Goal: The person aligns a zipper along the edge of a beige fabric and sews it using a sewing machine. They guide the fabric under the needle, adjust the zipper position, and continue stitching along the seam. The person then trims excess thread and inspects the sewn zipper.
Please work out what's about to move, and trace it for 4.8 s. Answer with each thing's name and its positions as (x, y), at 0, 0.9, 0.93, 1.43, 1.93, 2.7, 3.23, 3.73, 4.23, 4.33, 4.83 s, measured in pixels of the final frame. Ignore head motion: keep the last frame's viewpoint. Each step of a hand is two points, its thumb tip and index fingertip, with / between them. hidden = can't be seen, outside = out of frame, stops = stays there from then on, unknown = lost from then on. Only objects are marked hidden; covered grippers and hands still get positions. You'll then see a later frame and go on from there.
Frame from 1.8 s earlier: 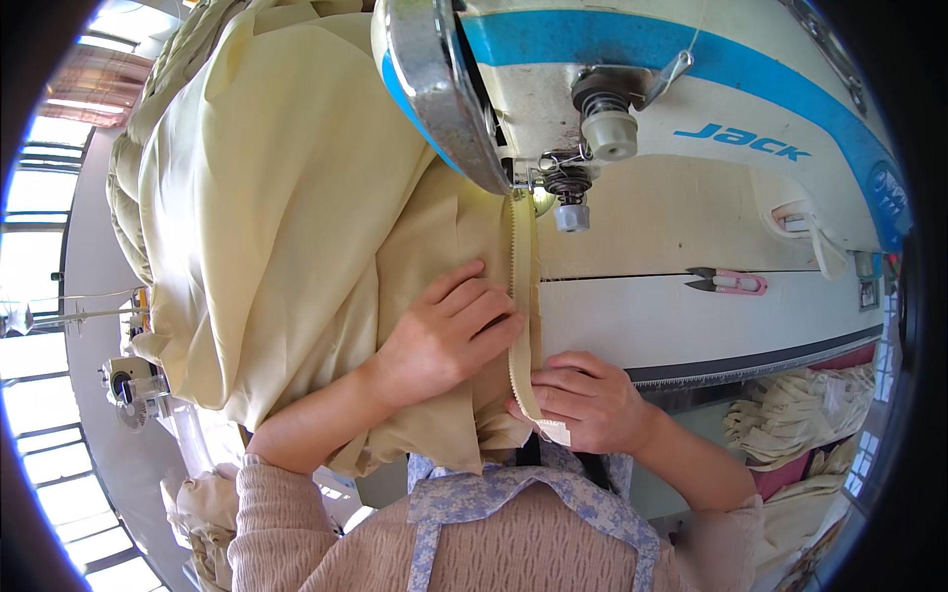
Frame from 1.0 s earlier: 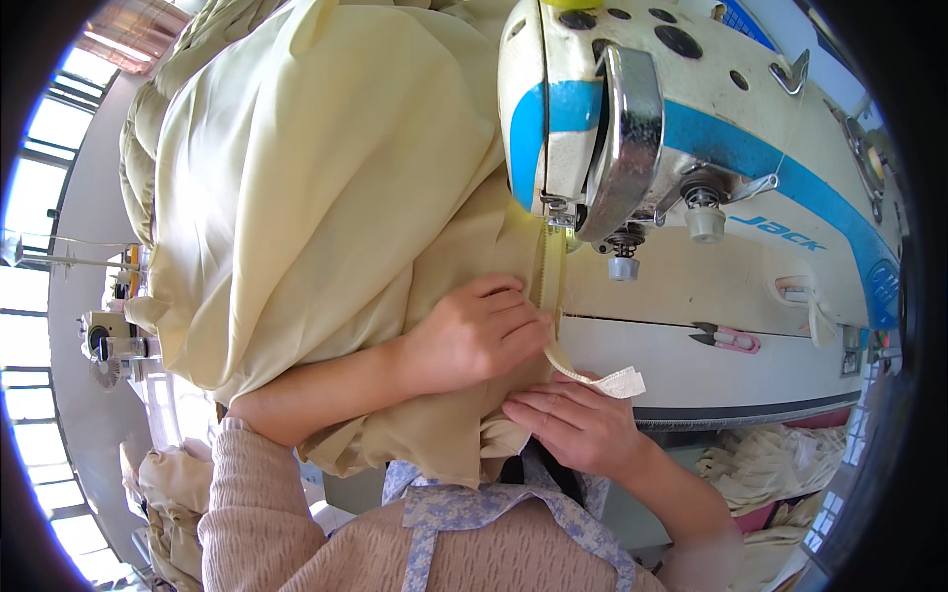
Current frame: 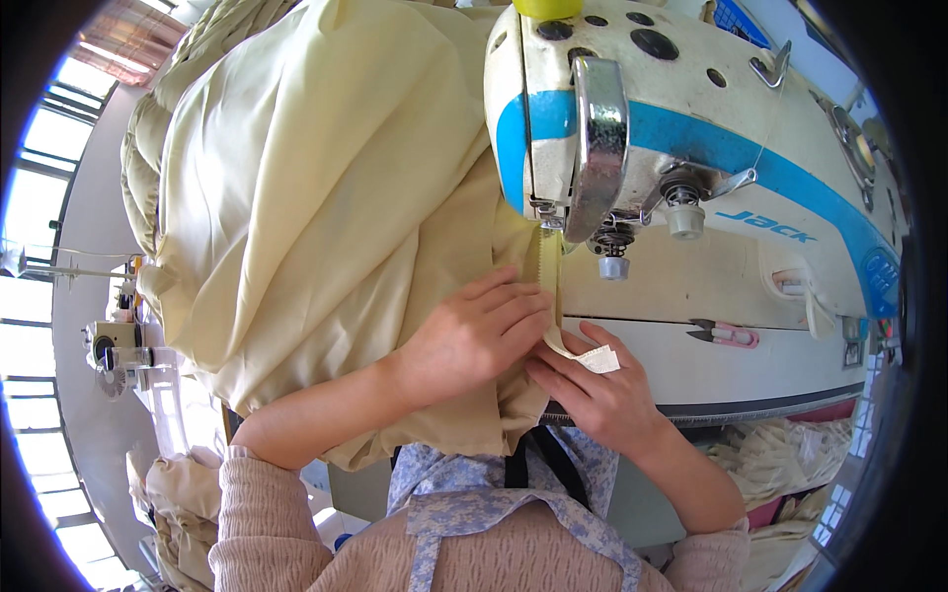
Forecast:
beige padded jacket with white lining: (341, 229) (338, 219) (337, 218) (344, 232) (346, 247) (348, 215) (344, 220) (338, 206) (342, 224) stops
beige zipper: (550, 289) (552, 266) (552, 264) (557, 294) (557, 294) (555, 273) (550, 272) (551, 256) (555, 267) stops
left hand: (517, 342)/(535, 317) (523, 310)/(536, 290) (522, 306)/(533, 287) (509, 390)/(506, 374) (503, 387)/(530, 357) (521, 330)/(548, 289) (527, 342)/(542, 316) (526, 298)/(543, 272) (505, 361)/(530, 329) (506, 361)/(530, 330) (513, 353)/(540, 308)
right hand: (550, 383)/(535, 364) (559, 359)/(542, 337) (558, 355)/(542, 334) (565, 410)/(552, 396) (583, 361)/(579, 339) (555, 368)/(543, 349) (553, 379)/(540, 358) (550, 345)/(541, 328) (572, 336)/(577, 320) (567, 329)/(567, 315) (563, 324)/(571, 319)

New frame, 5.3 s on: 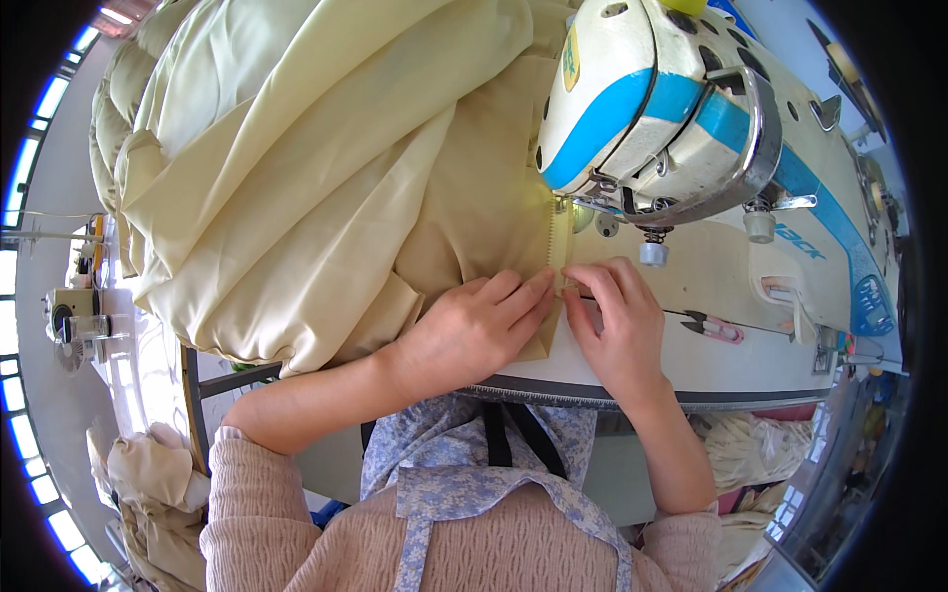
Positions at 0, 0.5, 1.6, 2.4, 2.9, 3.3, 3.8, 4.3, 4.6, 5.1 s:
beige padded jacket with white lining: (338, 181) (336, 179) (342, 168) (331, 154) (336, 152) (328, 150) (326, 149) (322, 148) (319, 152) (312, 121)
beige zipper: (560, 244) (558, 243) (558, 237) (561, 222) (560, 223) (557, 211) (559, 200) (557, 179) (563, 160) hidden
left hand: (507, 327)/(543, 289) (505, 328)/(540, 288) (511, 324)/(544, 287) (522, 281)/(546, 246) (522, 281)/(549, 245) (519, 266)/(544, 233) (524, 251)/(542, 223) (527, 242)/(545, 213) (536, 243)/(545, 217) (524, 260)/(535, 190)
right hand: (572, 294)/(576, 278) (564, 301)/(574, 296) (576, 310)/(568, 286) (596, 266)/(575, 247) (585, 267)/(571, 248) (600, 254)/(574, 231) (605, 241)/(584, 214) (608, 239)/(586, 209) (613, 241)/(586, 209) (718, 336)/(720, 314)

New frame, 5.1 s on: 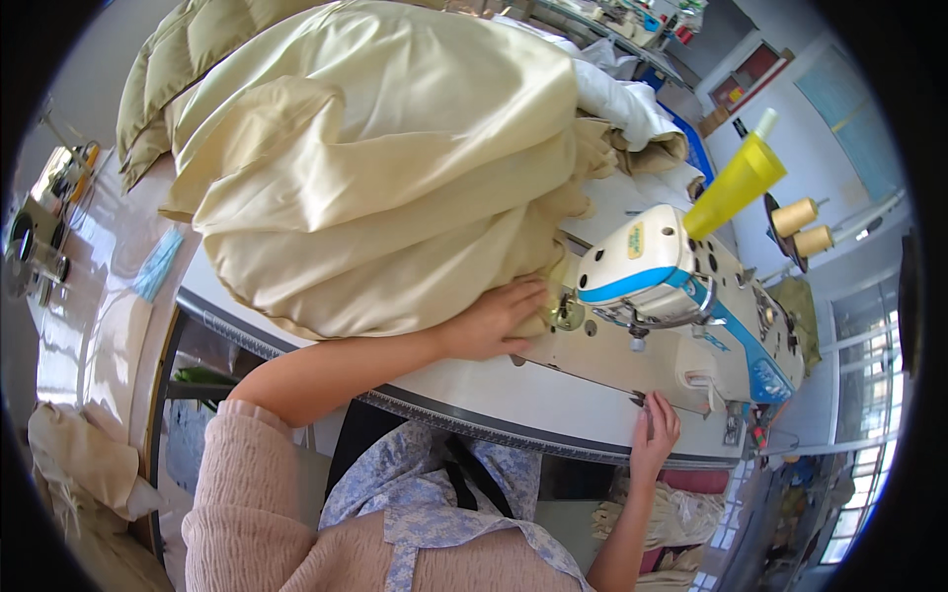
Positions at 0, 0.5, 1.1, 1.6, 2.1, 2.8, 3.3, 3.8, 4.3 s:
beige padded jacket with white lining: (385, 178) (363, 143) (287, 127) (321, 268) (282, 286) (255, 336) (78, 396) (90, 349) (114, 398)
pink thread snips: (652, 406) (696, 417) stops
left hand: (521, 343)/(543, 294) (299, 275)/(308, 264) unknown
right hand: (648, 414)/(651, 398) (675, 421)/(681, 405) (387, 273)/(388, 265) (510, 481)/(522, 470) (504, 149)/(492, 139) (469, 230)/(471, 198) (250, 553)/(240, 521) (218, 471)/(224, 433) (398, 423)/(401, 397)

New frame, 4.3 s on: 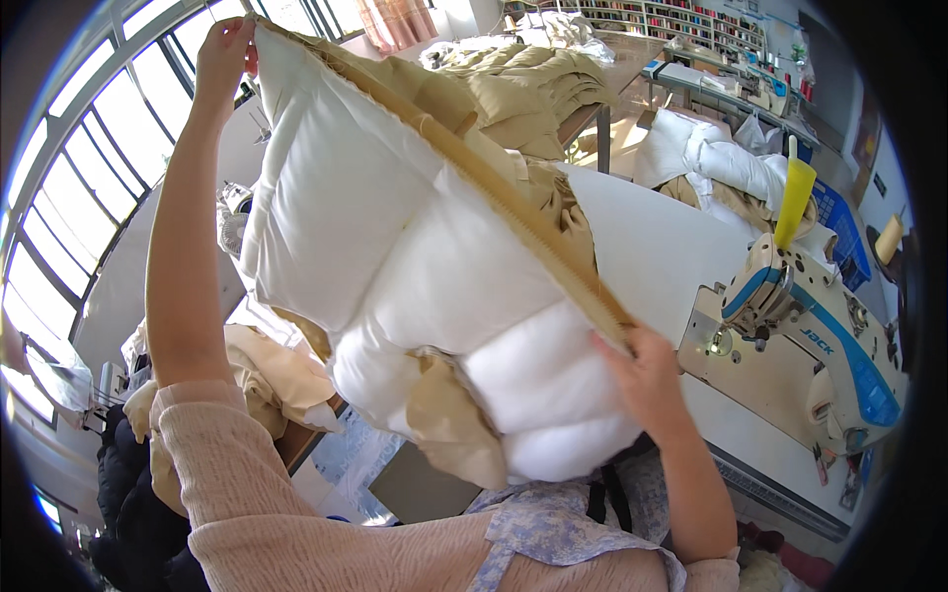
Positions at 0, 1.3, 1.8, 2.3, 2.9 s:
beige padded jacket with white lining: (430, 274) (605, 307) (616, 310) (610, 310) (573, 327)
left hand: (253, 21)/(256, 25) (707, 210)/(703, 202) (695, 209)/(691, 198) (698, 229)/(692, 221) (699, 381)/(695, 372)
right hand: (598, 341)/(600, 339) (683, 343)/(701, 337) (692, 331)/(701, 344) (683, 351)/(689, 353) (696, 418)/(707, 410)

